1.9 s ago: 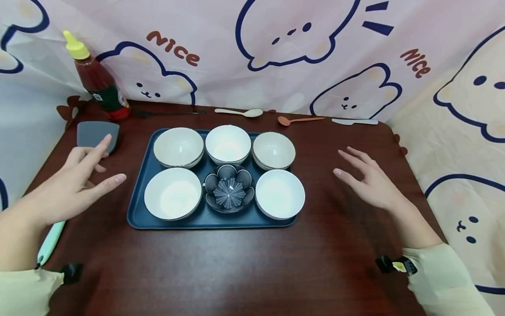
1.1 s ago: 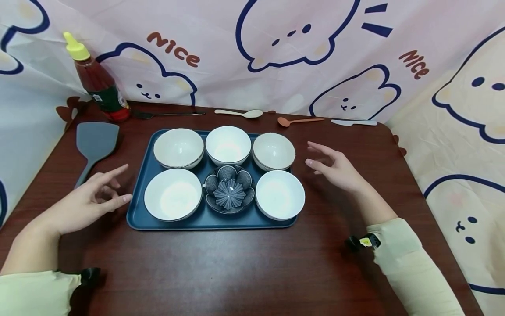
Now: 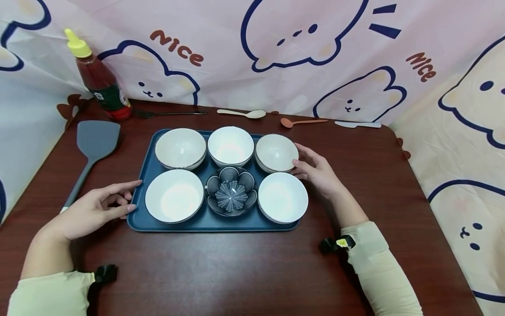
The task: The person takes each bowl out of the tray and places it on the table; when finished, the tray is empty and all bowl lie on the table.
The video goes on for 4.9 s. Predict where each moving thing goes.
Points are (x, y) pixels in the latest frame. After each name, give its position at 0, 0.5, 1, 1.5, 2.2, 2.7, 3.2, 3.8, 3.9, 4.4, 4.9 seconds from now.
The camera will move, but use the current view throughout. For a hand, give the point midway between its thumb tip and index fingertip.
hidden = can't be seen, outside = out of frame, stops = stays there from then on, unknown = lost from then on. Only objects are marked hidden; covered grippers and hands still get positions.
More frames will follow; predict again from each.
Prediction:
small cream bowl: (277, 153) (277, 153) (277, 153) (282, 150) (306, 139) stops
right hand: (288, 151) (289, 152) (290, 152) (295, 148) (319, 141) (323, 143) (321, 143) (327, 148) (326, 152) (308, 177) (296, 189)

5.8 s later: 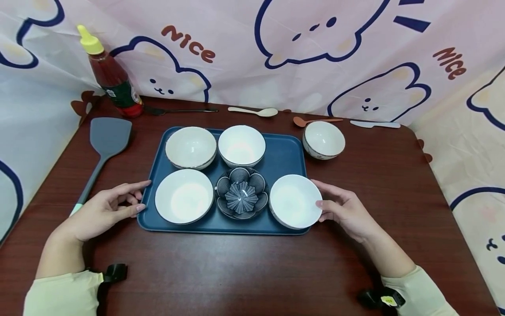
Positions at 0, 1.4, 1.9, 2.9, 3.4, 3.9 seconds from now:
white patterned bowl: (296, 202) (354, 179) (369, 164) (366, 148) stops
right hand: (308, 192) (369, 176) (385, 163) (380, 150) (377, 152) (376, 157)

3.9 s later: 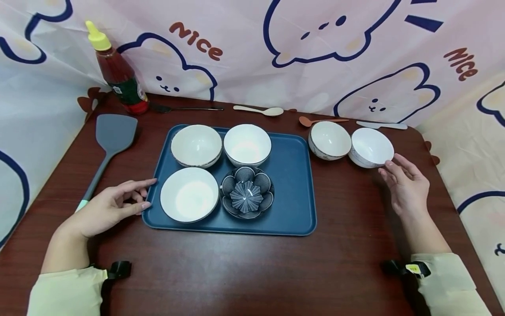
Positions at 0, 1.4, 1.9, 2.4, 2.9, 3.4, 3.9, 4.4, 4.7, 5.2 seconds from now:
white bowl with dark rim: (248, 145) (248, 145) (248, 145) (248, 145) (247, 145) (248, 144) (261, 140) (284, 145) (301, 154) (325, 172)
right hand: (384, 158) (315, 163) (291, 156) (273, 146) (262, 142) (262, 141) (277, 137) (300, 142) (317, 150) (340, 168)

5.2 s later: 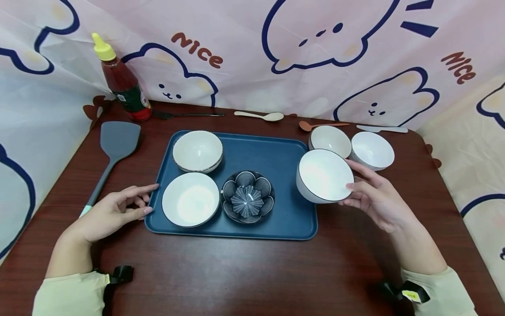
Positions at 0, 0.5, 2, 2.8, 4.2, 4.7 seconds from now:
white bowl with dark rim: (325, 176) (339, 185) stops
right hand: (340, 171) (354, 179) (356, 181) (343, 177) (261, 186) (260, 187)

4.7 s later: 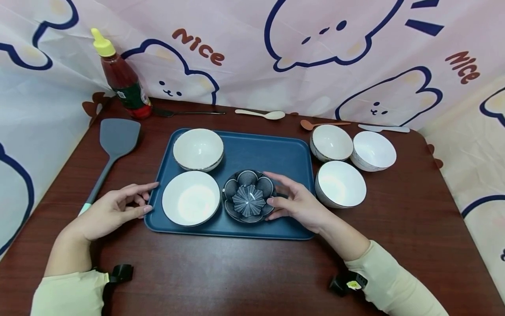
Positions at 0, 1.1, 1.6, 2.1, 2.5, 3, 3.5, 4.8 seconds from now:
dark blue flower-pattern bowl: (249, 197) (287, 194) (332, 193) (377, 190) (400, 186) (404, 188) (396, 194) (388, 191)
right hand: (261, 186) (302, 184) (349, 184) (393, 183) (416, 181) (418, 185) (408, 190) (416, 185)

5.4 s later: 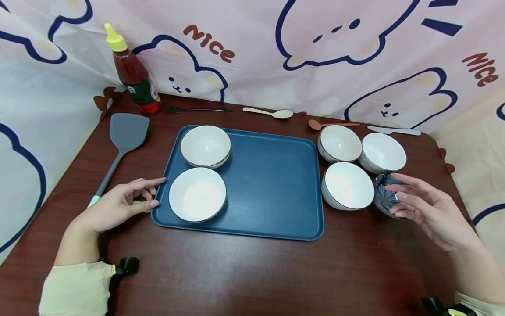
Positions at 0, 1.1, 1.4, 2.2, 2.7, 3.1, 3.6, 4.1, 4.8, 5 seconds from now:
cream bowl with speckled rim: (206, 147) (206, 147) (206, 147) (206, 147) (206, 146) (206, 146) (214, 144) (235, 146) (251, 178) (262, 191)
right hand: (392, 186) (312, 177) (285, 172) (238, 150) (220, 141) (219, 140) (229, 137) (250, 138) (268, 166) (277, 179)

